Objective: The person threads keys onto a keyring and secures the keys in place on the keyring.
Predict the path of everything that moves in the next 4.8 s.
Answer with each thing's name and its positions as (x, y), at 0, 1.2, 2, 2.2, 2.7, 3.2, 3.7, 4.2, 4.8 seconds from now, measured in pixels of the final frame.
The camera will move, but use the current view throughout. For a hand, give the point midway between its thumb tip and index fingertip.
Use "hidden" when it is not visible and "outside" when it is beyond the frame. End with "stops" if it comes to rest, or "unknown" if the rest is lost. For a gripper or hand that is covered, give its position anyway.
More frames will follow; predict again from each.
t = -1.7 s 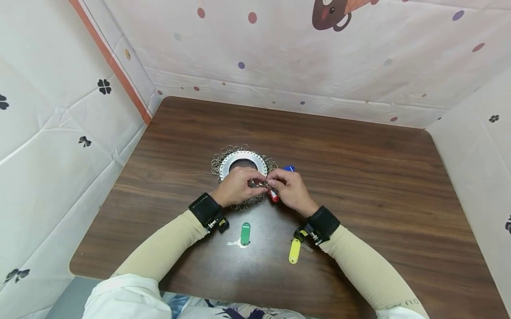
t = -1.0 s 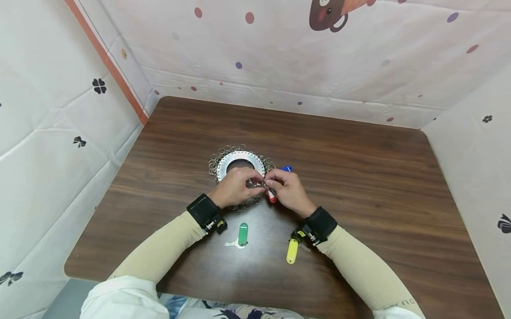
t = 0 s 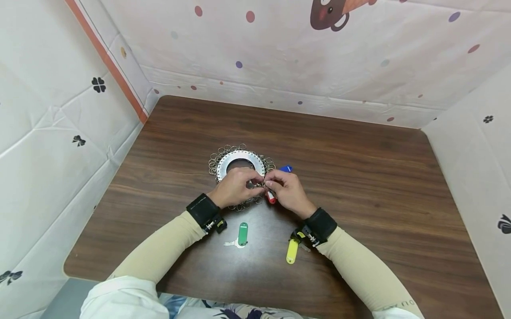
key with red tag: (270, 196) (279, 191) (279, 197) (281, 197) (283, 198) (283, 198) (283, 198) (283, 198) hidden
key with yellow tag: (294, 250) (294, 250) (294, 250) (294, 250) (293, 250) (286, 232) (285, 229) (283, 226) (270, 212)
left hand: (265, 187) (262, 188) (258, 200) (261, 204) (261, 205) (252, 208) (254, 206) (257, 207) (262, 204)
right hand: (266, 184) (276, 192) (278, 193) (283, 192) (296, 240) (286, 227) (279, 224) (277, 221) (264, 206)

